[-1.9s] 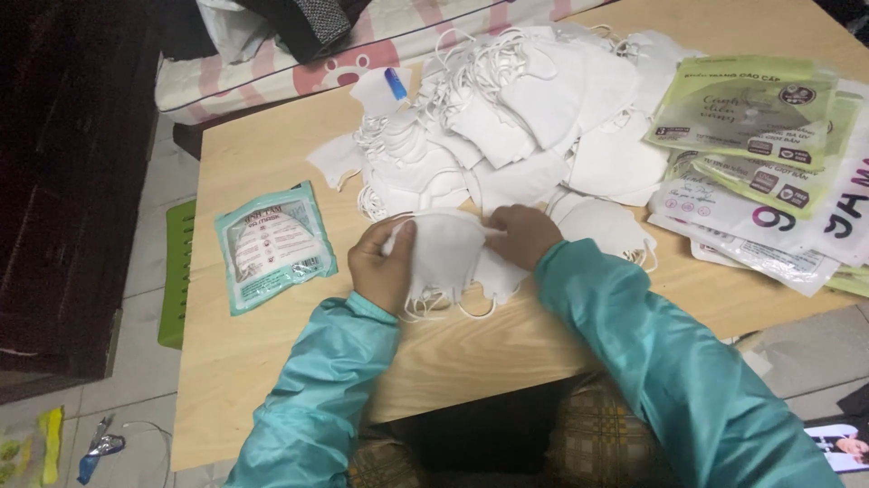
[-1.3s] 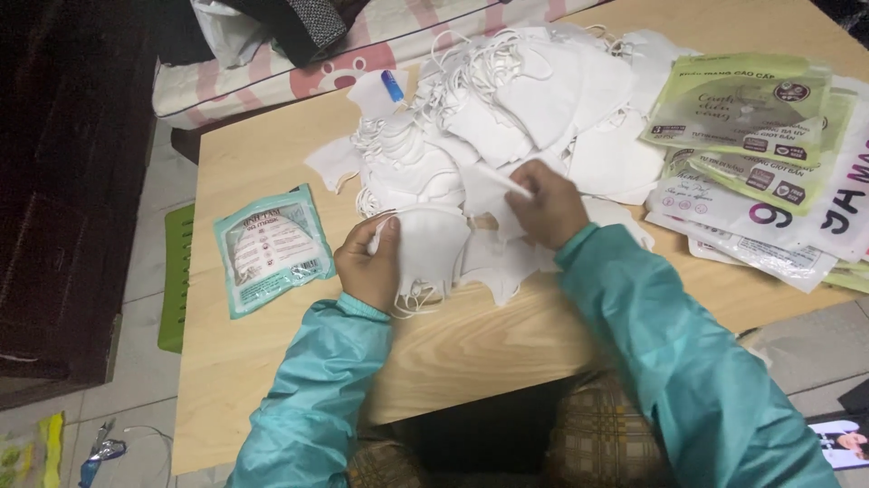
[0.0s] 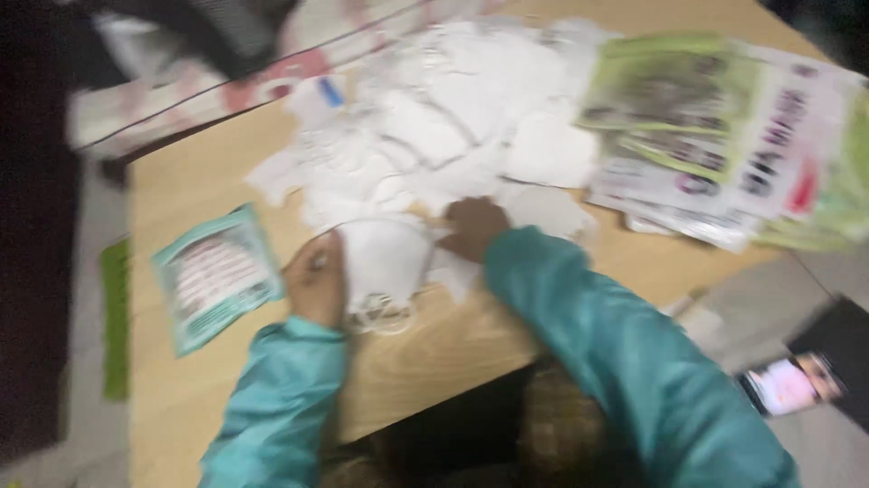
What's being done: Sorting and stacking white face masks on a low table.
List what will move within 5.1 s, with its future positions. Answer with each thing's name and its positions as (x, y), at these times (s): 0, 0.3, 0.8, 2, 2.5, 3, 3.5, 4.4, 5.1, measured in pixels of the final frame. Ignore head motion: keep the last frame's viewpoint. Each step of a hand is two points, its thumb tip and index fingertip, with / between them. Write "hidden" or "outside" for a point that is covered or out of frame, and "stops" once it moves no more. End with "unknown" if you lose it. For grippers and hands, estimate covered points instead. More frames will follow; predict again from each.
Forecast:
stack of white face masks: (383, 264) (366, 266) (375, 270) (387, 256) (378, 252) (371, 249) (359, 249) (407, 278) (370, 254)
white face mask: (455, 268) (461, 271) (415, 240) hidden hidden hidden hidden hidden hidden
white face mask: hidden hidden hidden hidden (422, 282) (422, 282) (420, 275) (404, 262) hidden
left hand: (335, 237)/(333, 233) (322, 235)/(325, 270) (391, 262)/(390, 251) (373, 256)/(378, 236) (359, 254)/(363, 237) (350, 253)/(353, 235) (338, 255)/(342, 238) (391, 252)/(386, 249) (343, 250)/(309, 210)
right hand: (439, 241)/(447, 217) (443, 234)/(408, 213) (396, 237)/(396, 224) (409, 201)/(401, 206) (441, 249)/(430, 240) (423, 276)/(424, 252) (444, 249)/(426, 232) (405, 247)/(405, 238) (448, 264)/(445, 231)

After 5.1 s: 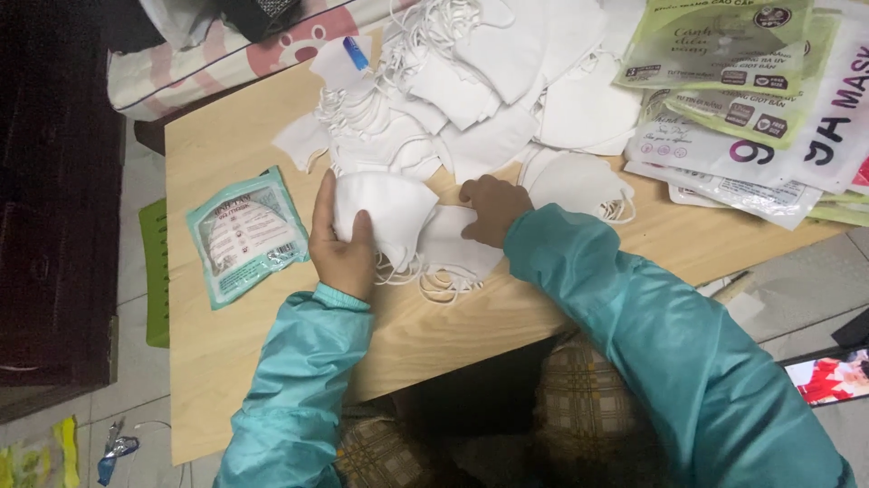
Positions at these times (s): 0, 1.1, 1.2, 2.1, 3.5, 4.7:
stack of white face masks: (386, 217) (365, 213) (369, 214) (383, 220) stops
white face mask: (458, 244) (446, 238) (427, 233) (387, 219) hidden hidden
white face mask: hidden hidden hidden (460, 239) (460, 239) (429, 238)
left hand: (359, 212)/(326, 170) (348, 202)/(348, 193) (357, 203)/(361, 194) (343, 210)/(343, 205) (340, 211)/(340, 201) (355, 208)/(356, 194)
right hand: (465, 232)/(465, 199) (449, 199)/(446, 194) (443, 198)/(441, 191) (466, 231)/(468, 206) (459, 220)/(465, 197) (440, 206)/(438, 198)

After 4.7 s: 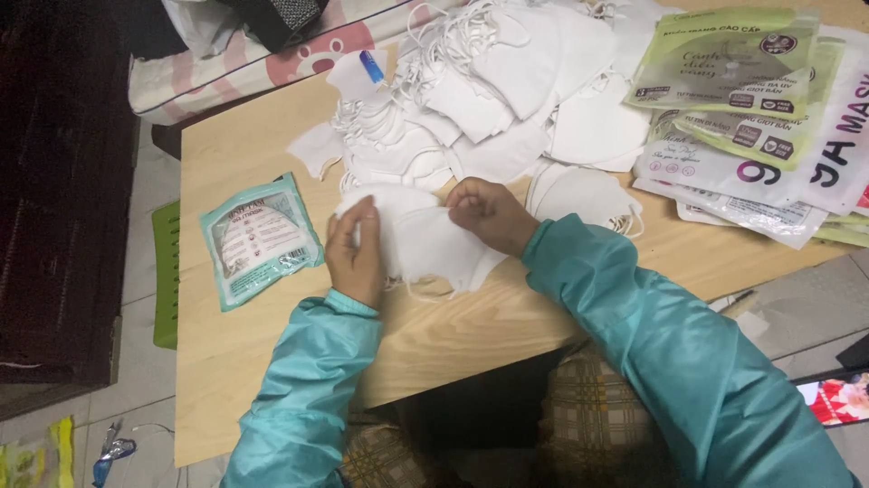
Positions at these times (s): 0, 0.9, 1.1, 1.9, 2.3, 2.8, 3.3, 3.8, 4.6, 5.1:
stack of white face masks: (394, 224) (400, 229) (396, 226) (399, 232) (393, 230) (417, 247) (409, 238) (384, 233) (419, 243) (423, 244)
white face mask: hidden (449, 274) (445, 267) (402, 232) hidden hidden hidden hidden hidden hidden
white face mask: hidden hidden hidden (467, 244) (462, 169) (423, 238) hidden hidden hidden hidden
white face mask: hidden hidden hidden hidden (468, 234) (467, 231) (467, 229) (457, 186) hidden hidden
left hand: (370, 213)/(371, 199) (371, 218)/(375, 206) (372, 214)/(377, 207) (357, 214)/(359, 215) (352, 220)/(349, 197) (394, 221)/(391, 216) (375, 222)/(357, 188) (352, 225)/(359, 204) (393, 219)/(389, 214) (397, 220)/(391, 214)
right hand: (451, 214)/(449, 207) (453, 248)/(453, 239) (452, 232)/(447, 227) (476, 238)/(479, 216) (486, 162)/(487, 157) (439, 208)/(437, 213) (468, 225)/(481, 200) (474, 177)/(475, 173) (553, 217)/(542, 198) (556, 215)/(544, 207)

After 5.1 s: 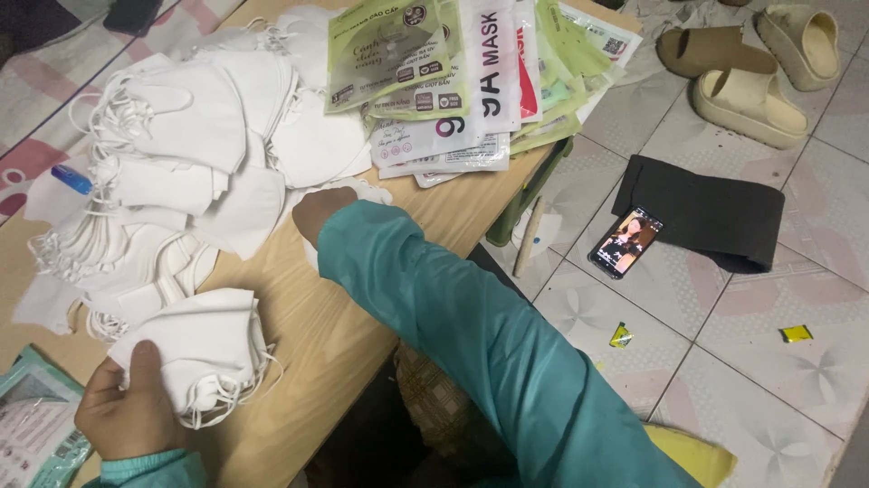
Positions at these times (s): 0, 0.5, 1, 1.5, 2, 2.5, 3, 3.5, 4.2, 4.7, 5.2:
stack of white face masks: (201, 346) (215, 343) (236, 363) (172, 353) (170, 370) (199, 337) (197, 337) (195, 346) (197, 337) (198, 339) (166, 342)
white face mask: (342, 206) (296, 238) (209, 344) hidden hidden hidden hidden hidden hidden hidden hidden
left hand: (146, 343)/(139, 340) (153, 347)/(145, 349) (149, 336)/(172, 326) (118, 355)/(147, 333) (97, 355)/(133, 326) (186, 374)/(182, 327) (198, 356)/(142, 328) (132, 350)/(124, 320) (208, 352)/(188, 332) (238, 364)/(155, 307) (152, 342)/(145, 339)
right hand: (332, 236)/(321, 234) (284, 218)/(275, 211) (202, 329)/(195, 313) (279, 266)/(170, 261) (214, 327)/(190, 325) (238, 351)/(193, 273) (223, 342)/(172, 257) (221, 337)/(161, 259) (238, 340)/(178, 274) (241, 323)/(176, 306) (177, 336)/(153, 249)

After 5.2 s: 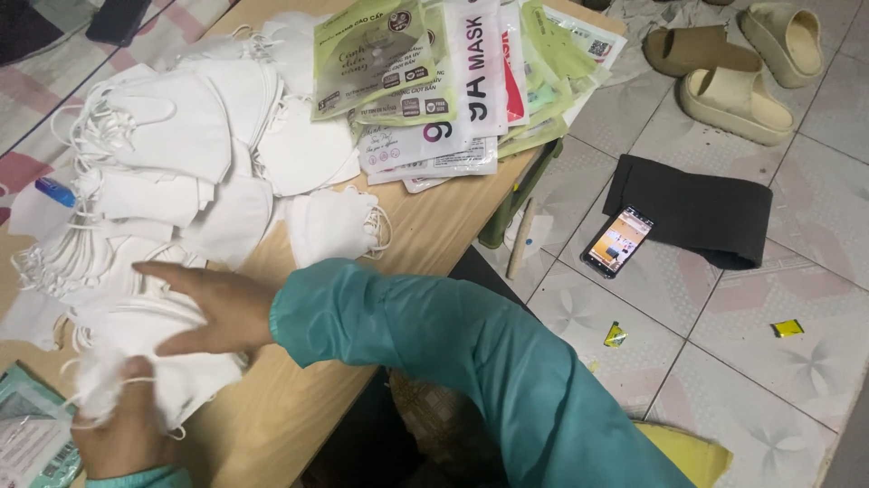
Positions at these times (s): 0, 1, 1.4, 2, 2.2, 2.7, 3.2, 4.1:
stack of white face masks: (152, 359) (146, 370) (134, 368) (141, 366) (141, 366) (139, 368) (135, 369) (153, 364)
left hand: (138, 359)/(131, 356) (60, 366)/(127, 322) (66, 363)/(118, 326) (79, 366)/(117, 332) (77, 364)/(113, 330) (75, 362)/(111, 329) (68, 367)/(107, 330) (81, 362)/(116, 332)
right hand: (163, 353)/(137, 265) (161, 320)/(158, 323) (160, 357)/(139, 336) (167, 348)/(140, 326) (153, 320)/(150, 338) (164, 342)/(121, 300) (165, 348)/(138, 312) (164, 322)/(130, 296)

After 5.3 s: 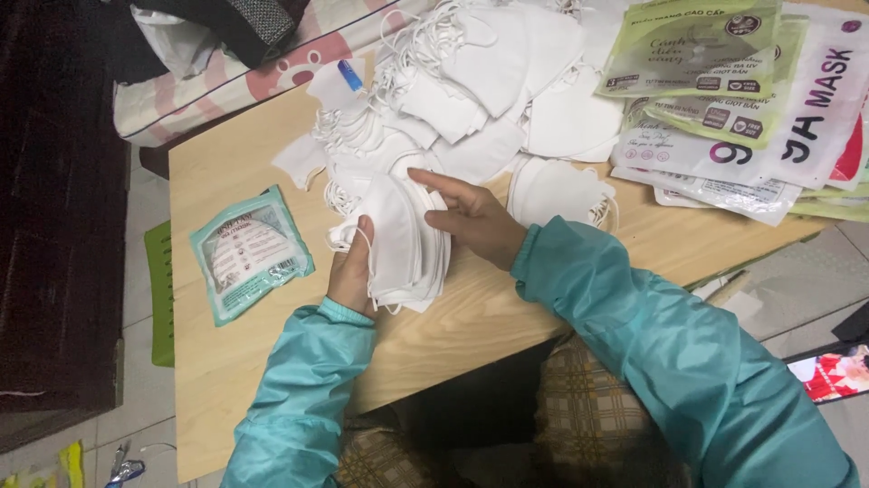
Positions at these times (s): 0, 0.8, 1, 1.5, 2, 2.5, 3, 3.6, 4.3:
stack of white face masks: (401, 241) (401, 243) (401, 242) (402, 242) (402, 242) (400, 242) (388, 233) (405, 256) (403, 197)
left hand: (365, 208)/(386, 206) (367, 205)/(386, 202) (366, 210)/(385, 207) (368, 211)/(385, 208) (366, 208)/(385, 204) (366, 208)/(384, 206) (364, 225)/(358, 218) (415, 260)/(374, 208) (398, 243)/(374, 234)
right hand: (428, 210)/(412, 173) (420, 213)/(404, 196) (417, 215)/(403, 195) (419, 221)/(403, 199) (421, 222)/(405, 198) (428, 226)/(411, 180) (417, 230)/(417, 166) (416, 258)/(404, 215) (432, 200)/(432, 169)

